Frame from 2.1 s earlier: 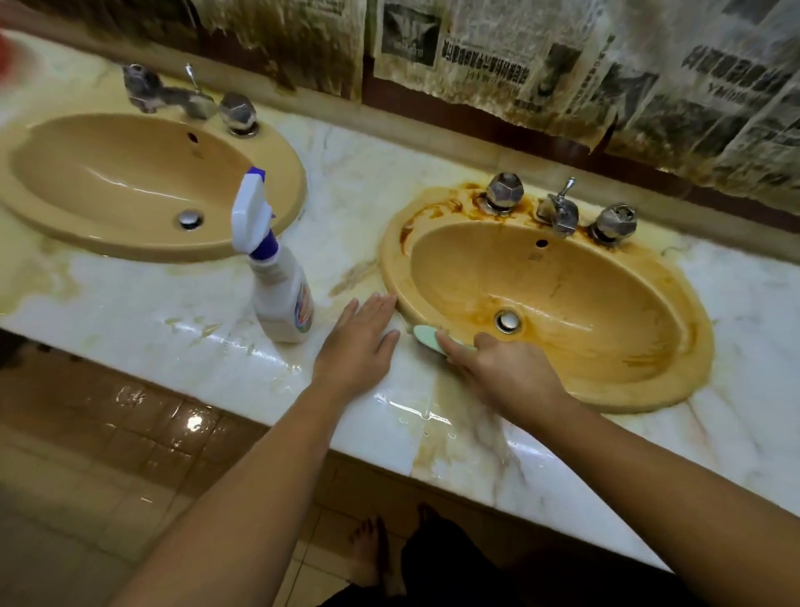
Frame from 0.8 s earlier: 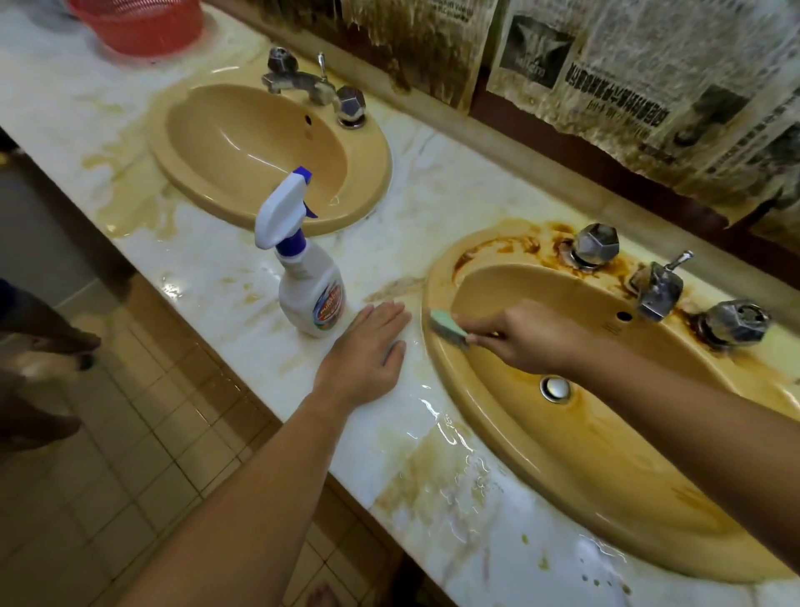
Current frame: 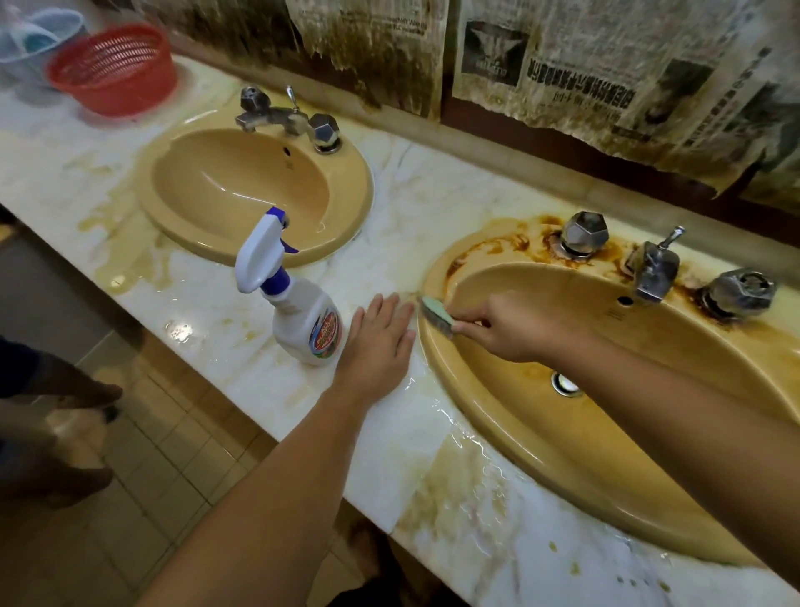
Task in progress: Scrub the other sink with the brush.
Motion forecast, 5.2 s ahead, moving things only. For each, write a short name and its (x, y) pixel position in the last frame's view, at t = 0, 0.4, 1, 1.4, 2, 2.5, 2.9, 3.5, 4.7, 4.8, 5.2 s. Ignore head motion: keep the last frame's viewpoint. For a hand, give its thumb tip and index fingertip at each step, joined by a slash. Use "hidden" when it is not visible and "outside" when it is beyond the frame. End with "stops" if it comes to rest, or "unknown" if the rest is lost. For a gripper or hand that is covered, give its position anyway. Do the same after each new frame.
light green scrub brush: (441, 317) (454, 301) (467, 265) (488, 244) (457, 252) (521, 234) (497, 243) (536, 220) (493, 235) (450, 250) (498, 244)
left hand: (407, 326)/(406, 296) (412, 298)/(416, 269) (407, 284)/(415, 263) (422, 259)/(431, 238) (428, 248)/(441, 231) (459, 227)/(469, 211) (486, 217)/(501, 202) (490, 221)/(516, 199) (489, 220)/(512, 201) (488, 220)/(511, 201) (492, 220)/(518, 200)
right hand: (456, 318)/(446, 317) (462, 306)/(460, 305) (474, 271)/(476, 264) (492, 250)/(496, 243) (468, 254)/(469, 247) (530, 242)/(532, 231) (504, 250)/(505, 237) (548, 235)/(553, 211) (495, 249)/(510, 225) (449, 259)/(457, 246) (492, 254)/(508, 238)

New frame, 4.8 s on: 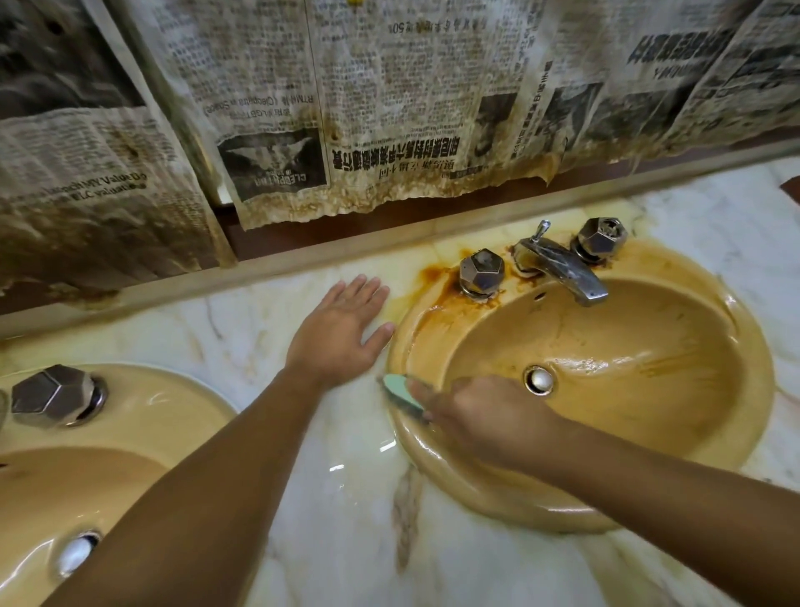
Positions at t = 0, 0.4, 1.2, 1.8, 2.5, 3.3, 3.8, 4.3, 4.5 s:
light green scrub brush: (406, 395) (441, 347) (434, 315) (485, 253) (510, 257) (515, 283) (515, 263) (490, 236) (493, 241)
left hand: (389, 323)/(383, 284) (392, 319)/(388, 279) (405, 298)/(402, 267) stops
right hand: (423, 410)/(402, 383) (453, 365)/(438, 331) (449, 322)/(439, 294) (502, 262)/(488, 237) (518, 265)/(519, 255) (523, 293)/(523, 276) (516, 257)/(525, 273) (496, 233)/(493, 249) (501, 236)/(497, 245)

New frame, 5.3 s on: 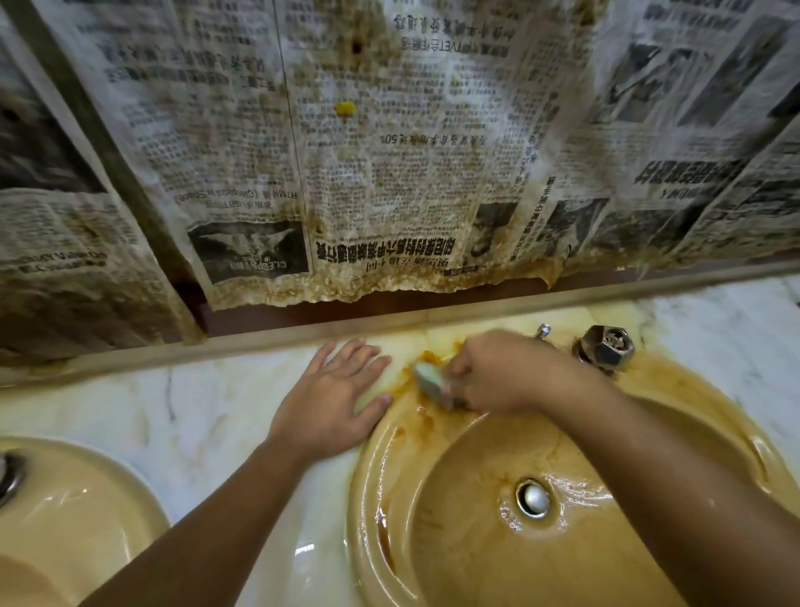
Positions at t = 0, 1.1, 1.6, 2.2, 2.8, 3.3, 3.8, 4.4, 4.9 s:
light green scrub brush: (434, 382) (452, 430) (422, 427) (419, 434) (505, 404) (476, 349) (491, 346) (460, 346) (442, 402)
right hand: (443, 382)/(446, 382) (470, 436)/(467, 430) (455, 450)/(435, 405) (439, 454)/(426, 431) (510, 407)/(523, 420) (495, 356)/(485, 351) (510, 343)/(493, 357) (479, 363)/(462, 341) (475, 417)/(444, 373)

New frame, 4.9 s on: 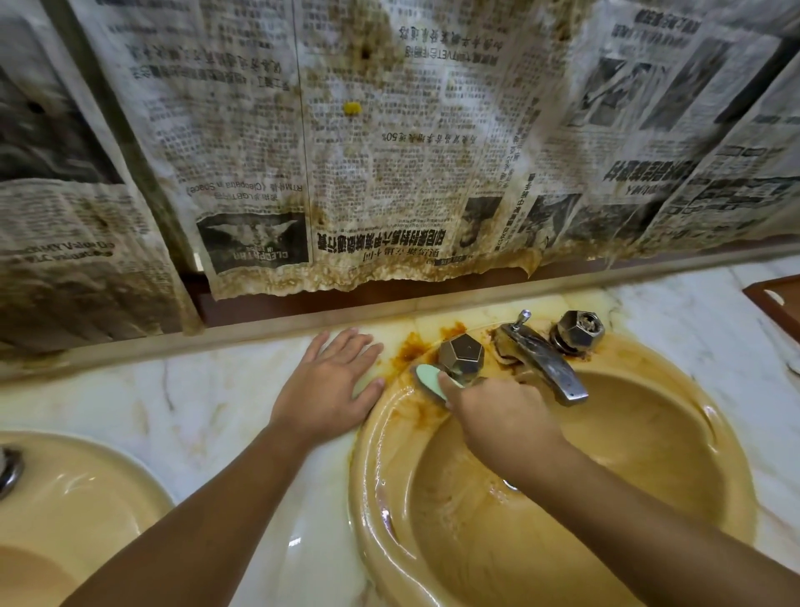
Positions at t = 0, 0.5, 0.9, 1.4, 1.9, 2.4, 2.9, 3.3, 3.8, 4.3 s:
light green scrub brush: (434, 383) (465, 331) (429, 374) (428, 376) (418, 427) (506, 423) (675, 436) (720, 483) (627, 408) (535, 364)
left hand: (381, 376)/(380, 341) (380, 377)/(379, 342) (381, 377)/(379, 343) (379, 379)/(378, 344) (372, 395)/(378, 366) (470, 419)/(458, 435) (648, 440)/(631, 438) (732, 477)/(701, 459) (639, 419)/(621, 421) (540, 382)/(533, 368)
right hand: (465, 396)/(435, 356) (475, 337)/(472, 326) (452, 389)/(435, 350) (442, 391)/(438, 377) (433, 439)/(429, 418) (516, 438)/(518, 448) (688, 456)/(687, 452) (736, 481)/(735, 475) (681, 437)/(652, 397) (628, 351)/(608, 323)

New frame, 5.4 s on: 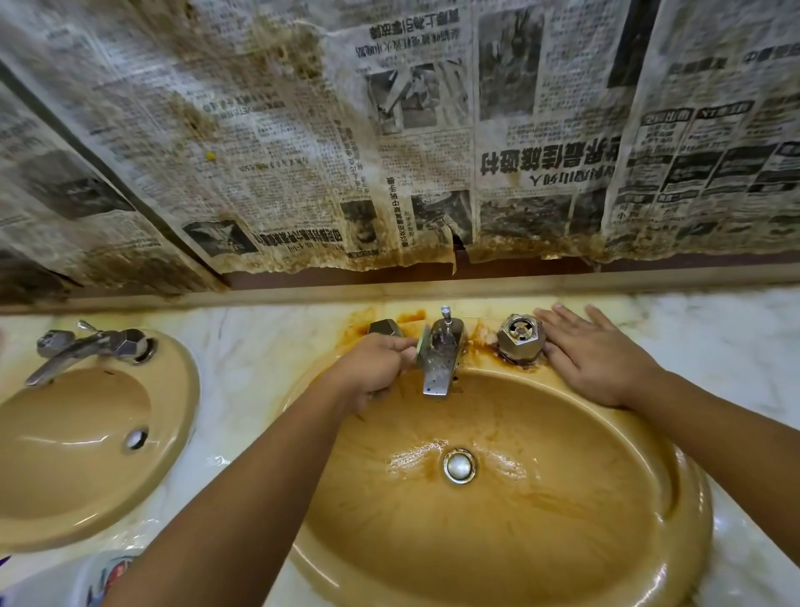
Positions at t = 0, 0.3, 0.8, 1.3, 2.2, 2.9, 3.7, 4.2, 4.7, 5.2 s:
light green scrub brush: (421, 347) (422, 354) (413, 330) (424, 335) (441, 343) (416, 383) (418, 350) (433, 372) (429, 325) (423, 342)
left hand: (410, 349)/(420, 341) (409, 361)/(421, 348) (401, 359)/(405, 346) (410, 343)/(424, 336) (420, 343)/(439, 337) (405, 377)/(420, 393) (408, 371)/(421, 362) (420, 392)/(430, 350) (418, 324)/(408, 343) (414, 347)/(422, 365)

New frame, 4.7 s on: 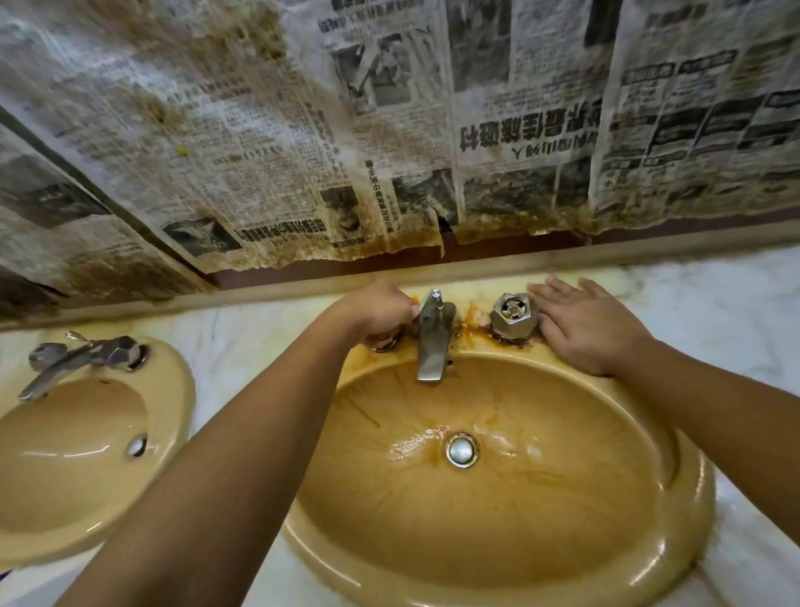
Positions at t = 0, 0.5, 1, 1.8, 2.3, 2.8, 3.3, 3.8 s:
light green scrub brush: (421, 310) (415, 327) (413, 344) (459, 353) (445, 329) (448, 346) (453, 315) (460, 331)
left hand: (410, 310)/(401, 330) (406, 333)/(416, 351) (404, 356)/(411, 342) (462, 379)/(442, 329) (440, 388)/(442, 347) (350, 328)/(355, 317) (358, 324)/(370, 311) (358, 324)/(371, 312)
right hand: (539, 315)/(526, 290) (540, 314)/(533, 290) (538, 331)/(544, 297) (524, 347)/(509, 350) (454, 348)/(456, 314) (451, 363)/(445, 338) (461, 322)/(457, 328) (462, 337)/(453, 354)

